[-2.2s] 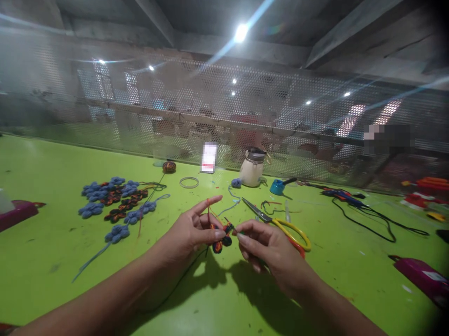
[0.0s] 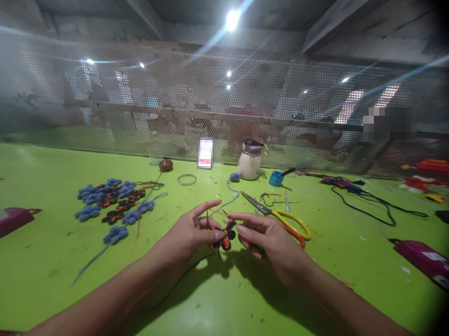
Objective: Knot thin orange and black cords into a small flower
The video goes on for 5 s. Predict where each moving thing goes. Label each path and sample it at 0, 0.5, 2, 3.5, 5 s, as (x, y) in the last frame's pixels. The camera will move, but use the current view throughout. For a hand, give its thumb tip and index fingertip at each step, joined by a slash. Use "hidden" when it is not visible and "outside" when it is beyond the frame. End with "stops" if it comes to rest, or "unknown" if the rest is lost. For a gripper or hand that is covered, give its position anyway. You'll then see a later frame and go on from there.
orange and black yarn flower: (227, 237) (227, 238) (224, 240) (220, 225) (218, 231)
left hand: (228, 233)/(221, 203) (228, 235)/(218, 199) (229, 236)/(226, 205) (224, 227)/(216, 190) (225, 223)/(229, 208)
right hand: (235, 227)/(226, 216) (235, 229)/(226, 217) (249, 239)/(231, 233) (229, 231)/(223, 225) (233, 232)/(224, 222)

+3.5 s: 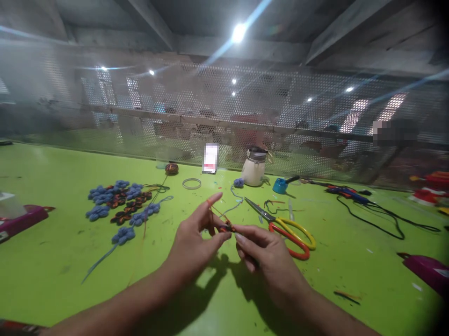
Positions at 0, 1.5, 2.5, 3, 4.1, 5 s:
orange and black yarn flower: (225, 230) (223, 236) (223, 243) (229, 238) (231, 234) (296, 186)
dark-handled crochet hook: (239, 239) (243, 235) (241, 237) (245, 244) (242, 233) (305, 192)
left hand: (230, 233)/(222, 196) (230, 228)/(234, 213) (227, 239)/(236, 220) (232, 232)/(230, 225) (231, 229)/(232, 202) (210, 198)/(209, 224)
right hand: (235, 237)/(228, 230) (239, 238)/(229, 227) (239, 240)/(229, 232) (238, 235)/(230, 225) (239, 232)/(231, 226) (301, 190)/(302, 191)

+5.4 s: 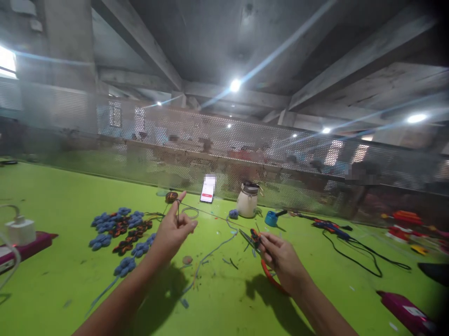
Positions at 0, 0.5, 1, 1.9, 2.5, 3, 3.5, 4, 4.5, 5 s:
orange and black yarn flower: (257, 241) (251, 245) (248, 244) (228, 263) (219, 265) (221, 264) (220, 262) (222, 258) (223, 262) (223, 263)
dark-handled crochet hook: (262, 245) (260, 244) (257, 242) (238, 253) (230, 259) (235, 261) (238, 277) (239, 254) (250, 255) (252, 258)
right hand: (259, 236)/(257, 239) (256, 242)/(251, 245) (258, 242)/(249, 242) (238, 257)/(231, 257) (229, 263)/(223, 262) (231, 260)/(227, 255) (228, 264)/(226, 263) (238, 257)/(236, 252) (248, 261)/(240, 256) (254, 261)/(244, 258)

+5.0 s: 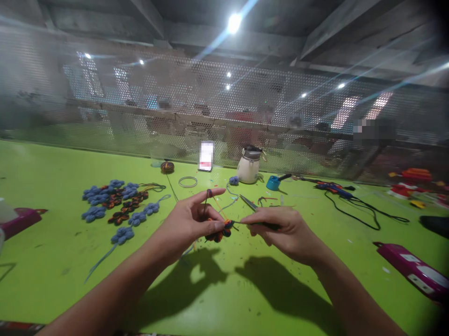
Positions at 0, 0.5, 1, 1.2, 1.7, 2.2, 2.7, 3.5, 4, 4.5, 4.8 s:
orange and black yarn flower: (220, 231) (223, 231) (222, 232) (224, 232) (230, 222) (223, 227) (221, 229) (222, 241) (219, 234) (218, 219) (218, 212)
dark-handled crochet hook: (253, 224) (243, 225) (238, 225) (236, 228) (244, 233) (238, 219) (250, 226) (236, 234) (235, 233) (236, 230) (239, 235)
left hand: (230, 224)/(225, 192) (232, 227)/(229, 197) (232, 229)/(229, 198) (230, 230)/(235, 203) (232, 219)/(230, 196) (227, 226)/(232, 203) (223, 229)/(233, 209) (229, 236)/(236, 221) (228, 239)/(235, 220) (222, 219)/(232, 203) (227, 218)/(229, 197)
right hand: (254, 227)/(243, 224) (243, 231)/(237, 225) (237, 227)/(228, 214) (233, 229)/(227, 220) (238, 216)/(235, 209) (239, 224)/(230, 211) (246, 229)/(230, 223) (251, 240)/(227, 235) (247, 238)/(224, 232) (232, 227)/(224, 219) (232, 222)/(227, 214)

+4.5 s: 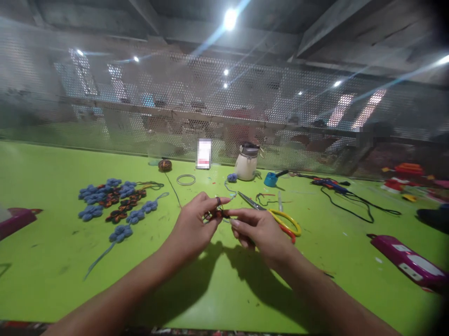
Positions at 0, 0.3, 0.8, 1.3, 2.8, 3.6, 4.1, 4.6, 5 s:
dark-handled crochet hook: (234, 225) (238, 230) (226, 215) (234, 223) (234, 223) (237, 233) (237, 213) (250, 214) (250, 215)
left hand: (220, 214)/(230, 199) (225, 213)/(227, 193) (216, 214)/(220, 203) (217, 221)/(217, 212) (226, 227)/(227, 194) (223, 222)/(231, 204) (227, 214)/(226, 192) stops
right hand: (230, 222)/(222, 215) (230, 217)/(225, 209) (240, 223)/(221, 212) (234, 230)/(219, 218) (234, 224)/(225, 217) (227, 222)/(226, 221) (237, 216)/(230, 205) (247, 216)/(235, 212) (248, 218)/(236, 215)

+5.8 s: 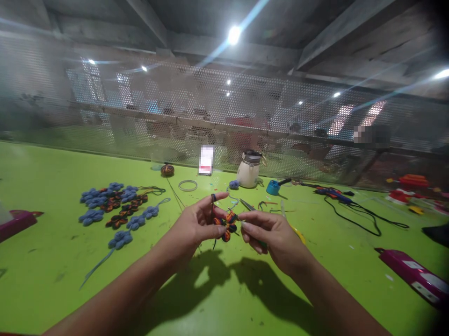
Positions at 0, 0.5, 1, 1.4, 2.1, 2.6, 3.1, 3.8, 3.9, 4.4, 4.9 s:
left hand: (230, 230)/(228, 195) (222, 211)/(226, 194) (235, 228)/(226, 194) (236, 232)/(227, 194) (234, 234)/(218, 190) (234, 234)/(218, 191) stops

